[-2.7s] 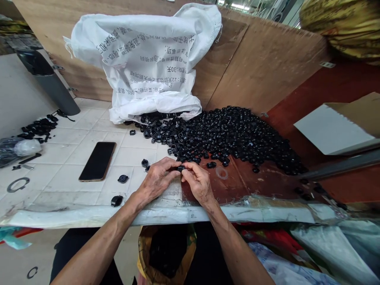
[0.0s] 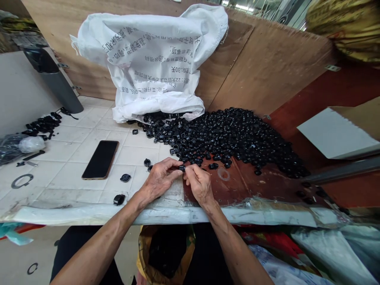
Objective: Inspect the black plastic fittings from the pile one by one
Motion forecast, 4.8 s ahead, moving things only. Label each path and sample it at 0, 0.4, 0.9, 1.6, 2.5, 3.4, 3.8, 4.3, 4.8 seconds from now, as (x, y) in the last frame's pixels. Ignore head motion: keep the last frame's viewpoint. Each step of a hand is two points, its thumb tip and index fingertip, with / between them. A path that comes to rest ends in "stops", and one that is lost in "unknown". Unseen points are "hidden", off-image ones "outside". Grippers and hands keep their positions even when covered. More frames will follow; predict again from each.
black plastic fitting: (182, 168) (183, 168) (165, 215) (155, 245) (146, 261) (138, 200) (136, 178) stops
left hand: (181, 171)/(183, 165) (183, 174)/(185, 169) (165, 226)/(170, 215) (152, 260)/(159, 243) (136, 267)/(151, 256) (151, 171)/(153, 169) (172, 157)/(176, 152) (184, 165)/(183, 157) (184, 167)/(185, 161)
right hand: (186, 169)/(184, 174) (186, 174)/(184, 171) (169, 221)/(168, 220) (157, 253)/(156, 250) (140, 261)/(151, 262) (196, 171)/(193, 164) (184, 167)/(182, 162) (189, 162)/(188, 156) (188, 163)/(185, 166)

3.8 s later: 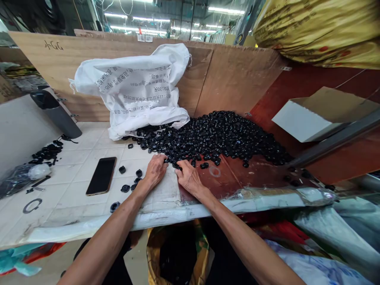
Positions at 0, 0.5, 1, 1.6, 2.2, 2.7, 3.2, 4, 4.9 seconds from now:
black plastic fitting: (177, 166) (178, 163) (175, 166) (175, 166) (174, 171) (162, 187) (156, 200) (156, 200) hidden
black plastic fitting: hidden hidden hidden hidden hidden (196, 173) (194, 175) (180, 173) (174, 170)
left hand: (166, 164)/(169, 159) (176, 169)/(175, 162) (176, 171)/(177, 165) (176, 170)/(176, 165) (174, 175)/(176, 170) (160, 192)/(162, 187) (175, 167)/(179, 162) (169, 178)/(171, 172) (175, 175)/(176, 170)
right hand: (178, 171)/(175, 167) (180, 166)/(179, 161) (180, 166)/(177, 170) (181, 167)/(180, 175) (177, 173)/(176, 174) (163, 191)/(164, 192) (195, 177)/(191, 174) (179, 176)/(179, 176) (180, 173)/(178, 171)

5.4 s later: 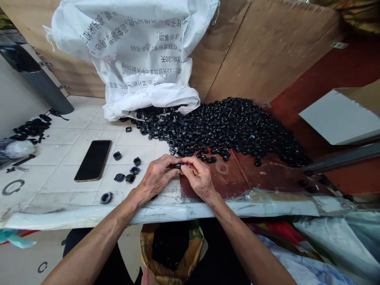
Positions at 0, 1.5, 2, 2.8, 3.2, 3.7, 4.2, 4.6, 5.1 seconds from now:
black plastic fitting: (178, 166) (178, 164) (177, 166) (177, 163) (177, 169) (150, 188) hidden hidden hidden
black plastic fitting: hidden hidden hidden hidden hidden hidden (184, 160) (175, 160) (178, 157)
left hand: (178, 170)/(182, 164) (178, 170)/(180, 162) (176, 170)/(182, 164) (176, 168)/(179, 161) (175, 172)/(181, 166) (155, 184)/(153, 184) (174, 163)/(175, 162) (170, 164)/(175, 159) (179, 161)/(175, 162)
right hand: (183, 165)/(181, 164) (182, 166)/(183, 162) (182, 165)/(182, 169) (182, 167)/(183, 173) (180, 168)/(179, 168) (173, 173)/(174, 173) (185, 161)/(184, 159) (177, 164)/(176, 159) (180, 161)/(181, 156)

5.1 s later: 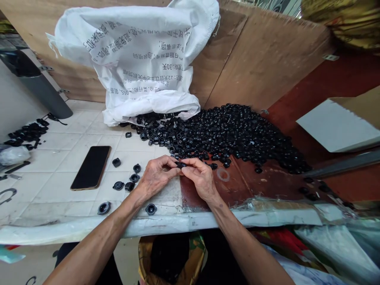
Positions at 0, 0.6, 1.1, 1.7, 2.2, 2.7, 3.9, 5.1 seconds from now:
bunch of black plastic fittings: (134, 178) (134, 178) (134, 178) (134, 178) (134, 178) (134, 178) (134, 178) (127, 187)
left hand: (180, 169)/(176, 170) (182, 171)/(183, 165) (183, 171)/(184, 166) (181, 172)/(185, 168) (181, 170)/(183, 165) (181, 170)/(182, 164) (179, 174)/(184, 172) (131, 227)/(125, 180)
right hand: (182, 169)/(182, 163) (183, 167)/(183, 166) (185, 167)/(181, 166) (185, 165)/(186, 176) (186, 167)/(186, 173) (186, 167)/(186, 175) (183, 168)/(185, 174) (135, 211)/(153, 169)

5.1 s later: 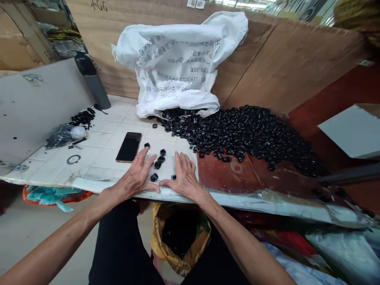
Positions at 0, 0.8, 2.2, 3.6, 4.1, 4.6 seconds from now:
bunch of black plastic fittings: (160, 161) (176, 166) hidden hidden hidden hidden
white printed woven sack: (177, 68) (177, 68) (177, 68) (177, 68) (172, 67) (168, 67)
left hand: (161, 189)/(157, 156) (181, 158)/(178, 161) (189, 176)/(184, 177) (186, 130)/(181, 126) unknown
right hand: (161, 183)/(176, 152) (168, 172)/(171, 152) (220, 167)/(237, 155) (210, 151)/(217, 144) (213, 148)/(219, 142) (217, 146)/(221, 142)

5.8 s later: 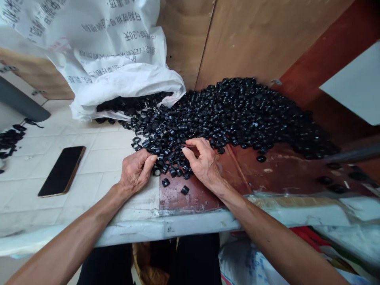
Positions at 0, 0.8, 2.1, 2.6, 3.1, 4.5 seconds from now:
black plastic fitting: (185, 190) (185, 190) hidden (154, 190) (154, 194) (152, 194)
left hand: (153, 156)/(151, 167) (164, 178)/(158, 183) (158, 181)/(154, 168) (152, 193)/(152, 178) (161, 195)/(165, 185) (157, 193)/(159, 186)
right hand: (186, 148)/(186, 145) (197, 146)/(196, 145) (170, 206)/(166, 210) (167, 181)/(167, 174) (175, 184)/(177, 178) (163, 188)/(162, 180)

